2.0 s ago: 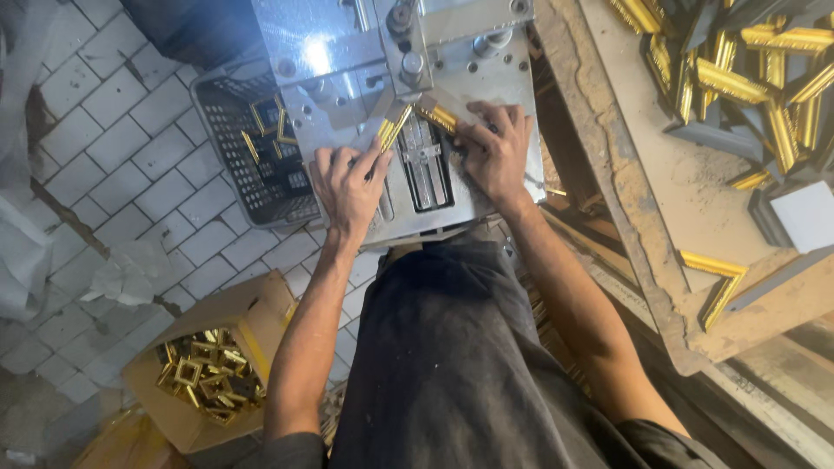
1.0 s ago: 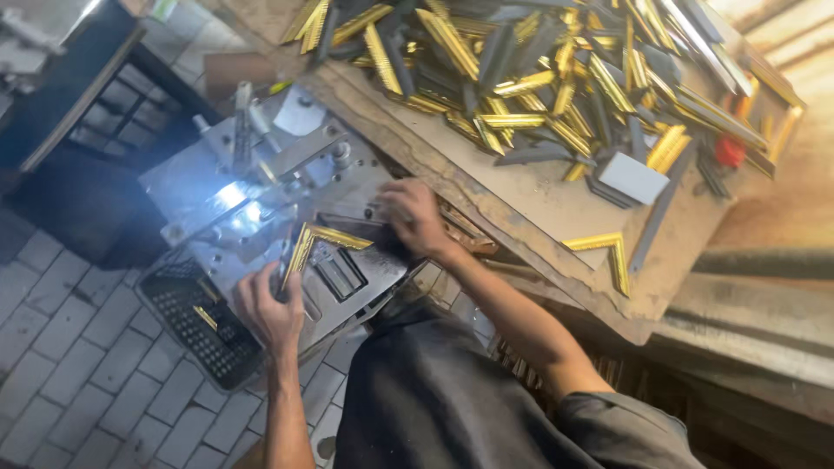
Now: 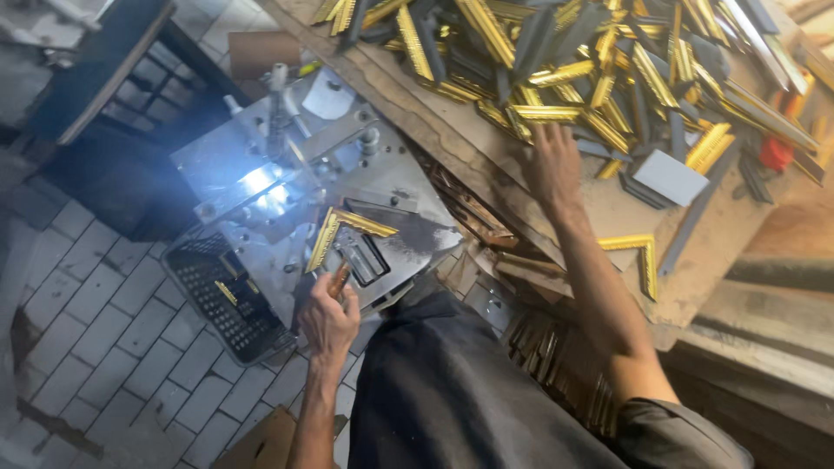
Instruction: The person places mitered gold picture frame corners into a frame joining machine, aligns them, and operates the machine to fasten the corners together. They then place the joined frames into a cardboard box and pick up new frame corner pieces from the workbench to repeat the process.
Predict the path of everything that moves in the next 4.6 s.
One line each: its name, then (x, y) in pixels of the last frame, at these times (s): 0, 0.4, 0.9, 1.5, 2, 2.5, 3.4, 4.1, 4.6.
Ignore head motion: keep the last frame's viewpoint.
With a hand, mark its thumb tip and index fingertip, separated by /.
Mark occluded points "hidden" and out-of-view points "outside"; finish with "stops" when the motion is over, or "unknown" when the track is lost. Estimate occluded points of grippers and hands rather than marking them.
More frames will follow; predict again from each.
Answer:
gold frame strip: (323, 240) (323, 240) (343, 299) (344, 294) (344, 294) (344, 294) (356, 211) (370, 297) (349, 274)
gold frame strip: (365, 223) (365, 223) (365, 273) (377, 266) (377, 266) (377, 266) (374, 250) (335, 279) (316, 241)
gold frame strip: (339, 280) (312, 275) (322, 253) (317, 234) (321, 233) (317, 233) (352, 268) (346, 237) (358, 212)
gold frame strip: (520, 128) (529, 185) (369, 259) (359, 207) (361, 210) (360, 205) (322, 234) (357, 243) (381, 249)
left hand: (349, 287)/(328, 274) (317, 280)/(314, 274) (324, 272)/(319, 259) (327, 249)/(310, 239) (327, 251)/(314, 241) (327, 248)/(315, 249) (321, 273)/(328, 252) (331, 267)/(342, 247) (336, 276)/(330, 258)
right hand: (511, 150)/(530, 123) (540, 203)/(537, 191) (399, 272)/(380, 255) (377, 217)/(368, 209) (381, 218)/(373, 211) (376, 219)/(375, 211) (391, 233)/(370, 221) (368, 268)/(361, 249) (395, 250)/(385, 229)

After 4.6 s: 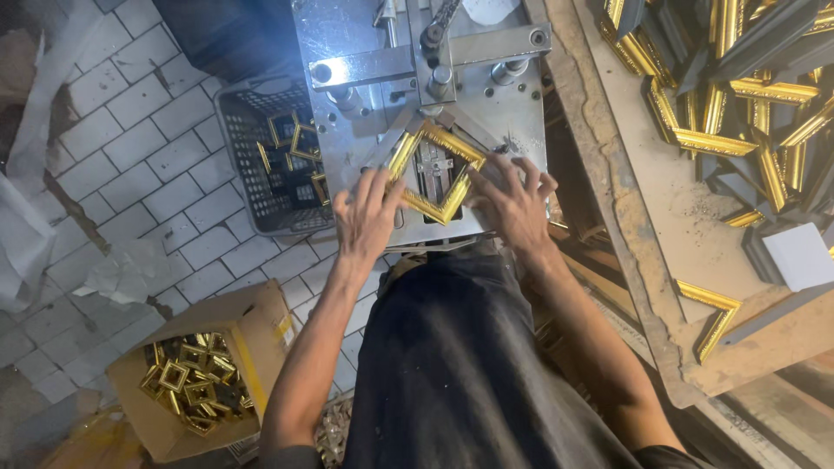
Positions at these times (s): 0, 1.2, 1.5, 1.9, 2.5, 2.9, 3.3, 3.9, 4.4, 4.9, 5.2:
gold frame strip: (421, 205) (292, 206) hidden hidden hidden hidden hidden hidden hidden hidden hidden
gold frame strip: (403, 155) (262, 191) hidden hidden hidden hidden hidden hidden hidden hidden hidden
gold frame strip: (453, 143) (276, 168) hidden hidden hidden hidden hidden hidden hidden hidden hidden
gold frame strip: (459, 193) (302, 179) hidden hidden hidden hidden hidden hidden hidden hidden hidden
gold frame strip: hidden hidden hidden hidden (502, 224) (409, 195) (405, 146) (409, 147) (410, 145) (412, 153) (412, 153)
gold frame strip: hidden hidden hidden hidden (684, 172) (651, 204) (489, 184) (459, 140) (457, 137) (463, 156) (463, 156)
gold frame strip: hidden hidden hidden hidden hidden hidden hidden hidden hidden (633, 154) (525, 197)
left hand: (401, 198)/(403, 178) (291, 233)/(271, 204) (357, 192)/(342, 172) (363, 186)/(352, 170) (464, 222)/(481, 198) (391, 214)/(391, 199) (399, 173)/(393, 155) (405, 167)/(395, 153) (403, 178)/(391, 160) (384, 168)/(367, 146) (488, 233)/(471, 184)
right hand: (472, 200)/(474, 174) (481, 161)/(488, 138) (614, 171)/(627, 164) (698, 144)/(708, 139) (546, 225)/(540, 213) (643, 204)/(637, 190) (492, 192)/(497, 165) (463, 161)/(461, 142) (460, 171)/(467, 147) (642, 175)/(627, 149) (517, 211)/(538, 195)

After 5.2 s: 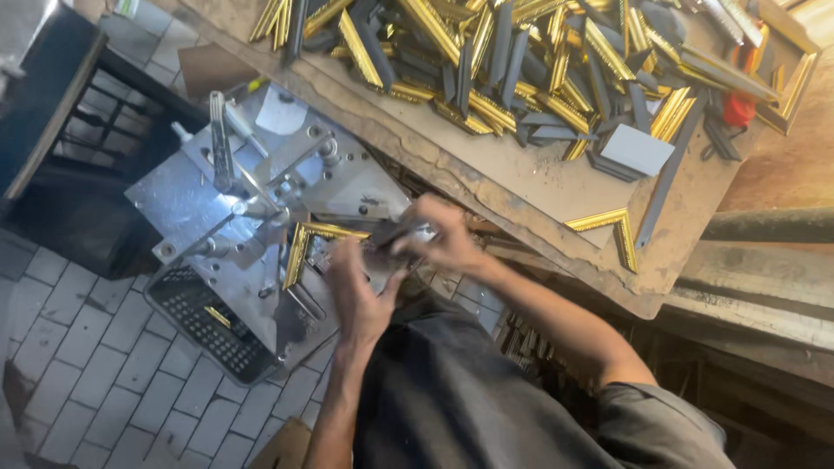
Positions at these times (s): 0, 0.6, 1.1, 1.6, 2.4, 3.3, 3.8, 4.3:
gold frame strip: (296, 254) (296, 254) (296, 254) (323, 306) (320, 313) (320, 313) (320, 313) (348, 225)
gold frame strip: (335, 231) (335, 231) (335, 231) (354, 275) (356, 282) (356, 282) (356, 282) (385, 261)
gold frame strip: (395, 233) (305, 302) (290, 300) (300, 258) (291, 246) (295, 249) (289, 247) (326, 283)
gold frame strip: hidden (479, 63) (376, 226) (350, 258) (325, 217) (331, 221) (325, 217) (303, 239)
left hand: (394, 276)/(352, 248) (313, 307)/(295, 304) (297, 304)/(283, 288) (299, 288)/(291, 275) (301, 265)/(285, 257) (309, 271)/(288, 265) (313, 278)/(300, 268) (322, 295)/(310, 268)
right hand: (396, 248)/(404, 226) (486, 83)/(492, 86) (376, 238)/(377, 221) (363, 265)/(352, 257) (351, 223)/(337, 217) (360, 231)/(345, 225) (360, 237)/(356, 221) (405, 247)/(378, 236)

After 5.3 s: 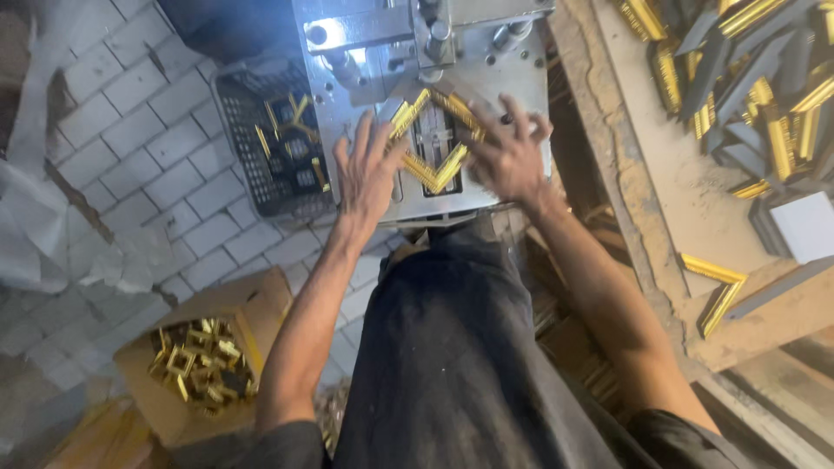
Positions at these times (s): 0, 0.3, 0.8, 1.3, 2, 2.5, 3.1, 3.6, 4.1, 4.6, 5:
gold frame strip: (459, 112) (423, 208) (420, 168) (422, 171) (266, 166) hidden hidden hidden hidden hidden hidden
gold frame strip: (448, 168) (409, 164) (405, 118) (407, 120) hidden hidden hidden hidden hidden hidden hidden
gold frame strip: (417, 168) (432, 146) (456, 110) (460, 117) hidden hidden hidden hidden hidden hidden hidden
gold frame strip: (407, 116) (456, 212) (454, 166) (455, 170) hidden hidden hidden hidden hidden hidden hidden
gold frame strip: hidden hidden hidden hidden hidden (698, 70) (466, 192) (413, 174) (409, 113) (408, 116) (409, 120)
gold frame strip: hidden hidden hidden hidden hidden hidden hidden (657, 118) (475, 123) (458, 108) (458, 110)
left hand: (391, 165)/(403, 148) (397, 168)/(417, 149) (404, 169)/(403, 148) (396, 159)/(405, 146) (293, 202)/(257, 171) (338, 186)/(314, 173) (453, 204)/(461, 178) (395, 198)/(394, 181) (405, 137)/(395, 117) (403, 142)/(397, 125) (405, 147)/(394, 129)
right hand: (469, 171)/(461, 147) (435, 156)/(435, 133) (474, 155)/(465, 131) (471, 155)/(462, 136) (479, 146)/(489, 116) (676, 94)/(702, 93) (529, 182)/(538, 173) (642, 147)/(651, 145) (487, 151)/(483, 134) (472, 133)/(466, 116) (472, 133)/(464, 118)

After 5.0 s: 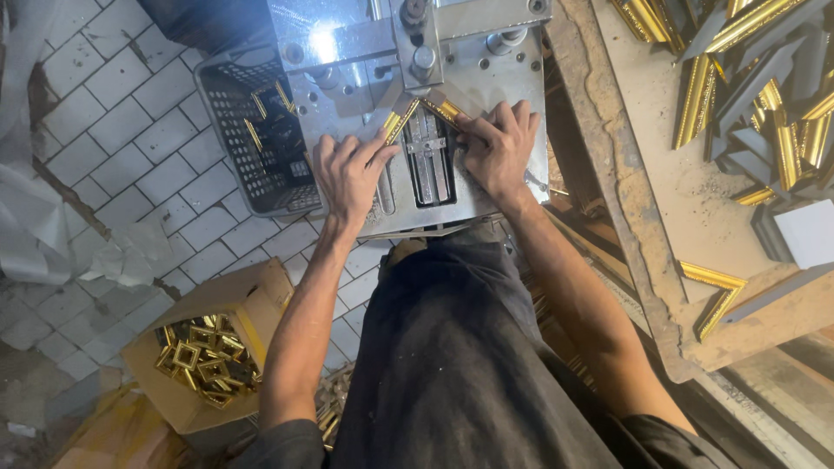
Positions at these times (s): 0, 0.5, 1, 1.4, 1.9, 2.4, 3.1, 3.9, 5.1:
gold frame strip: (397, 122) (401, 126) (396, 131) (396, 131) (396, 131) (396, 131) (397, 183) (395, 192) (476, 122)
gold frame strip: (448, 112) (445, 121) (453, 129) (453, 129) (453, 129) (453, 129) (444, 177) (446, 185) (482, 186)
gold frame strip: hidden hidden (735, 92) (469, 176) (359, 188) (353, 183) (394, 129) (397, 118) (403, 187)
gold frame strip: hidden hidden hidden hidden (758, 105) (517, 155) (463, 138) (448, 109) (382, 130)
left hand: (395, 151)/(382, 133) (398, 158)/(381, 153) (361, 139)/(338, 122) (443, 167)/(455, 147) (372, 209)/(352, 195) (357, 209)/(349, 186) (381, 159)/(387, 145) (395, 145)/(388, 128) (395, 188)/(395, 164)
right hand: (465, 135)/(455, 120) (448, 141)/(461, 135) (692, 116)/(706, 111) (474, 223)/(480, 197) (743, 108)/(761, 103) (513, 145)/(521, 131) (468, 155)/(475, 134) (463, 134)/(457, 119) (498, 187)/(488, 163)

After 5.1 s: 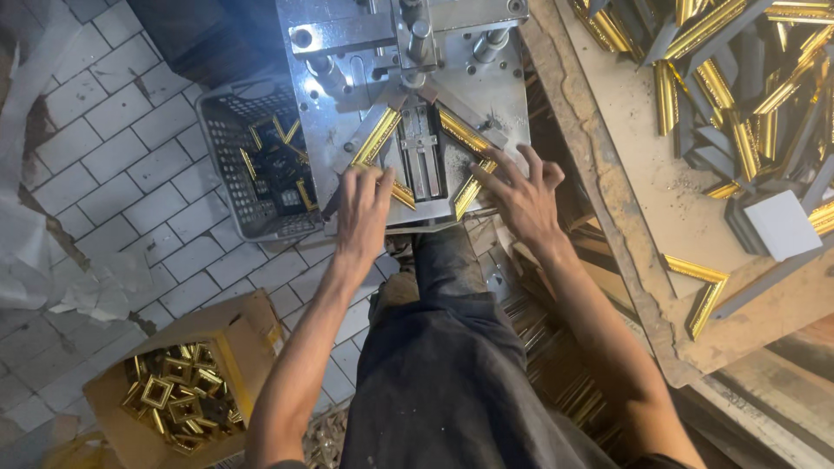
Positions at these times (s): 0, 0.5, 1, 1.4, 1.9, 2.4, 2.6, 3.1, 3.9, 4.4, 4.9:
gold frame strip: (464, 130) (440, 123) (439, 122) (402, 217) (403, 176) (404, 186) (403, 180) (267, 193) hidden hidden hidden
gold frame strip: (472, 188) (438, 173) (436, 175) (395, 164) (392, 123) (393, 129) (391, 124) (233, 173) hidden hidden hidden
gold frame strip: (396, 191) (404, 184) (405, 181) (419, 154) (436, 117) (441, 126) (437, 118) (247, 142) hidden hidden hidden
gold frame strip: (377, 137) (391, 132) (391, 130) (437, 222) (439, 172) (439, 180) (439, 173) (280, 159) hidden hidden hidden
gold frame strip: hidden hidden hidden hidden hidden hidden hidden hidden (546, 165) (372, 184) (374, 194)
left hand: (388, 193)/(389, 170) (374, 175)/(387, 159) (376, 178)/(387, 162) (383, 184)/(395, 161) (382, 170)/(387, 154) (379, 176)/(386, 163) (386, 173)/(384, 156) (279, 219)/(238, 185) (434, 206)/(437, 172) (380, 203)/(370, 188) (375, 217)/(371, 194)
right hand: (486, 193)/(476, 170) (460, 170)/(446, 148) (456, 180)/(450, 156) (419, 159)/(419, 138) (458, 158)/(450, 141) (461, 162)/(451, 144) (461, 152)/(451, 128) (454, 134)/(462, 104) (558, 200)/(553, 186) (652, 91)/(632, 68) (657, 125)/(646, 111)

